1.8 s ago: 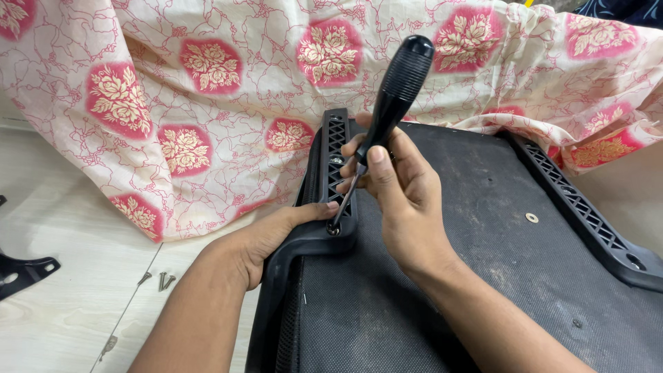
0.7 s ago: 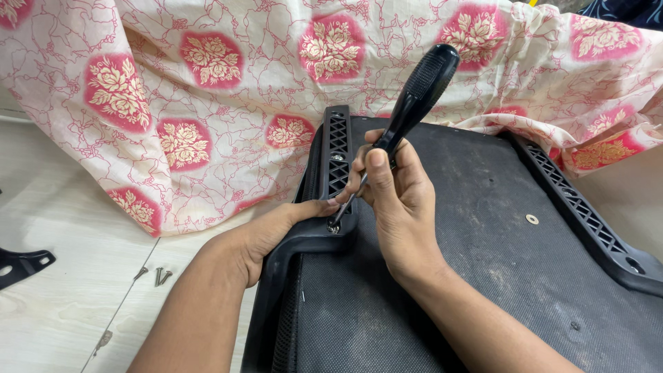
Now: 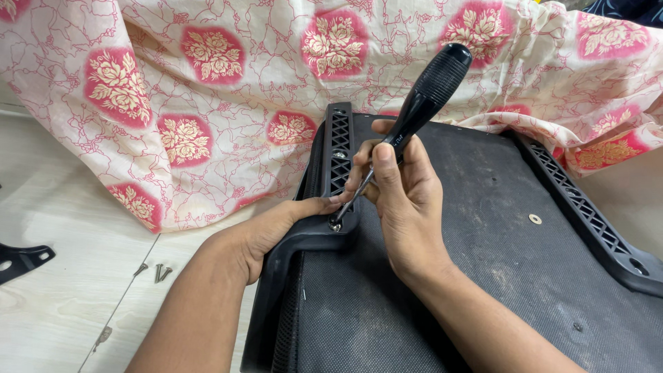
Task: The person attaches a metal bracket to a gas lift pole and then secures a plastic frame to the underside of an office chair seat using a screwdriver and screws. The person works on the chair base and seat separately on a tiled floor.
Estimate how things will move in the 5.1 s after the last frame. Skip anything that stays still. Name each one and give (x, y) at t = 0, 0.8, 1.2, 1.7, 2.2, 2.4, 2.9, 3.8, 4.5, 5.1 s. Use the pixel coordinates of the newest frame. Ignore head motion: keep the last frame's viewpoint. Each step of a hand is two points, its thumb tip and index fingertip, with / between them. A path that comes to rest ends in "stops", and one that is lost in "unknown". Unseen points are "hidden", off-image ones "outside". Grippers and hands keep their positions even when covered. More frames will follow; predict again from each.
black-handled screwdriver: (411, 116) (403, 113) (397, 112) (389, 108) (393, 108) (403, 113) (395, 109) (400, 114) (401, 120) (403, 120)
right hand: (383, 148)/(373, 126) (369, 152)/(363, 128) (382, 150)/(366, 126) (372, 149)/(368, 119) (363, 157)/(357, 125) (378, 151)/(365, 131) (363, 157)/(358, 129) (364, 158)/(365, 133) (375, 153)/(367, 125) (370, 154)/(379, 118)

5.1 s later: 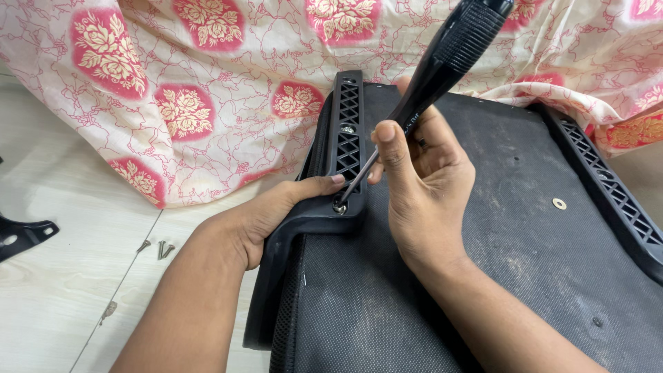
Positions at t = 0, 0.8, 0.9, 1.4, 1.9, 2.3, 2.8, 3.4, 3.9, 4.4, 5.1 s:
black-handled screwdriver: (424, 89) (419, 85) (417, 85) (417, 83) (417, 82) (416, 83) (373, 77) (426, 85) (413, 79) (433, 87) (421, 80)
right hand: (383, 130)/(395, 87) (382, 132)/(371, 102) (390, 127)/(372, 93) (407, 125)/(375, 100) (382, 134)/(383, 92) (370, 139)/(378, 111) (365, 137)/(342, 113) (383, 134)/(374, 102) (383, 130)/(362, 95) (399, 125)/(372, 119) (377, 132)/(389, 95)

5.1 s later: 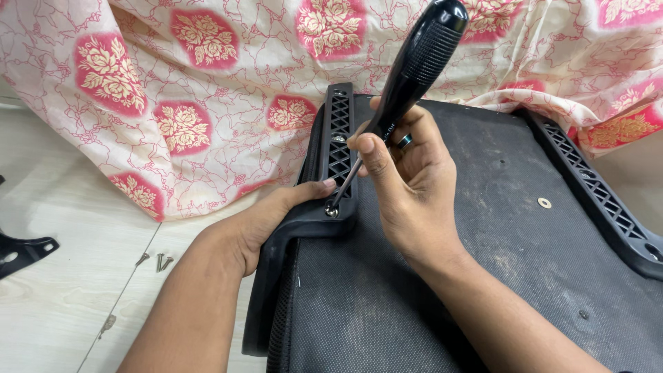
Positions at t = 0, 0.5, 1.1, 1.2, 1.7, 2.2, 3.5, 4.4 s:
black-handled screwdriver: (401, 91) (402, 93) (397, 87) (399, 89) (388, 85) (399, 93) (391, 86) (398, 92)
right hand: (363, 139)/(374, 105) (378, 132)/(363, 110) (372, 128)/(372, 96) (373, 130)/(373, 98) (363, 134)/(370, 101) (359, 141)/(365, 110) (365, 140)/(368, 111) (363, 140)/(361, 112)

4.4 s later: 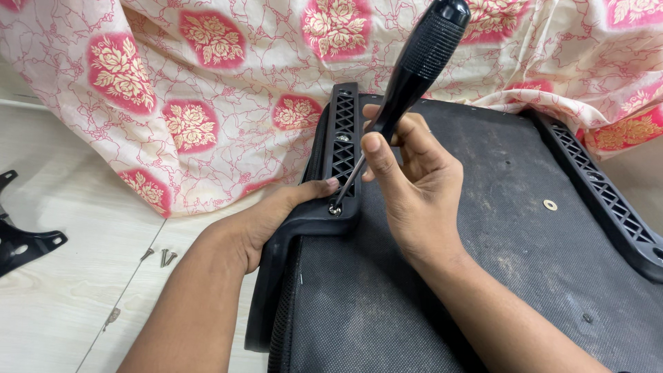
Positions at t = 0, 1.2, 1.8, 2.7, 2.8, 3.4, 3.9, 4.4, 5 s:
black-handled screwdriver: (403, 89) (405, 93) (407, 90) (417, 96) (417, 94) (403, 93) (426, 107) (418, 102) (411, 98)
left hand: (337, 184)/(342, 203) (361, 177)/(305, 172) (325, 151)/(311, 192) (310, 171)/(302, 199) (308, 171)/(301, 201) (308, 169)/(295, 196) stops
right hand: (368, 137)/(366, 109) (378, 136)/(376, 105) (379, 133)/(385, 96) (389, 129)/(390, 99) (384, 130)/(386, 99) (364, 145)/(366, 111) (400, 132)/(378, 128) (364, 146)/(379, 112) (382, 135)/(363, 98)

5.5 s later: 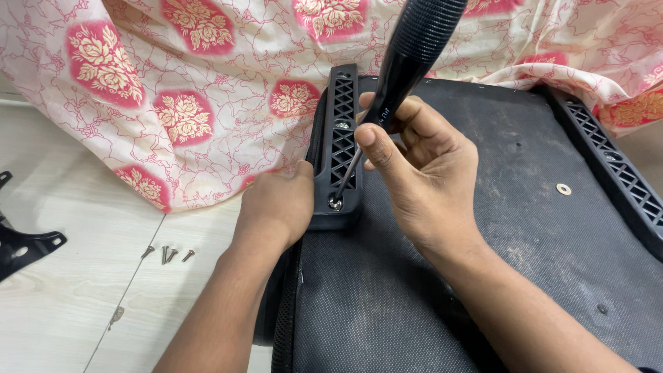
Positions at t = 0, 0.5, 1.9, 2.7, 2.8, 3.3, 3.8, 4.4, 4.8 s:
black-handled screwdriver: (397, 80) (403, 80) (396, 78) (394, 79) (390, 80) (396, 83) (370, 86) (385, 86) (395, 86)
left hand: (305, 162)/(287, 193) (305, 163)/(292, 193) (302, 165)/(293, 195) (336, 208)/(333, 194) (337, 208)/(330, 196) (348, 198)/(333, 198) (355, 188)/(340, 186) (357, 194)/(345, 197) (355, 193)/(348, 194)
right hand: (360, 132)/(363, 98) (366, 124)/(362, 97) (372, 129)/(379, 83) (364, 127)/(375, 85) (368, 126)/(371, 85) (361, 130)/(362, 96) (362, 131)/(359, 92) (366, 131)/(365, 93) (369, 139)/(368, 111)

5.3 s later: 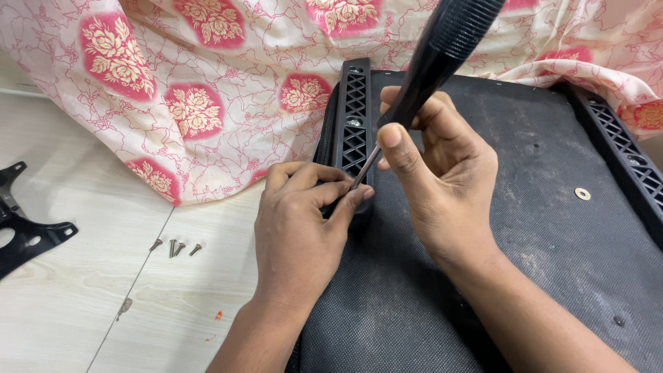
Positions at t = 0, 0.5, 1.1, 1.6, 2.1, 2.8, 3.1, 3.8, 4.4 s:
black-handled screwdriver: (423, 77) (425, 77) (425, 71) (423, 69) (413, 70) (411, 72) (418, 74) (436, 73) (429, 74)
right hand: (385, 132)/(385, 96) (383, 134)/(391, 90) (392, 134)/(398, 88) (398, 123)/(399, 83) (395, 122)/(391, 83) (399, 124)/(394, 88) (381, 133)/(391, 86) (402, 126)/(399, 90) (394, 125)/(401, 79)

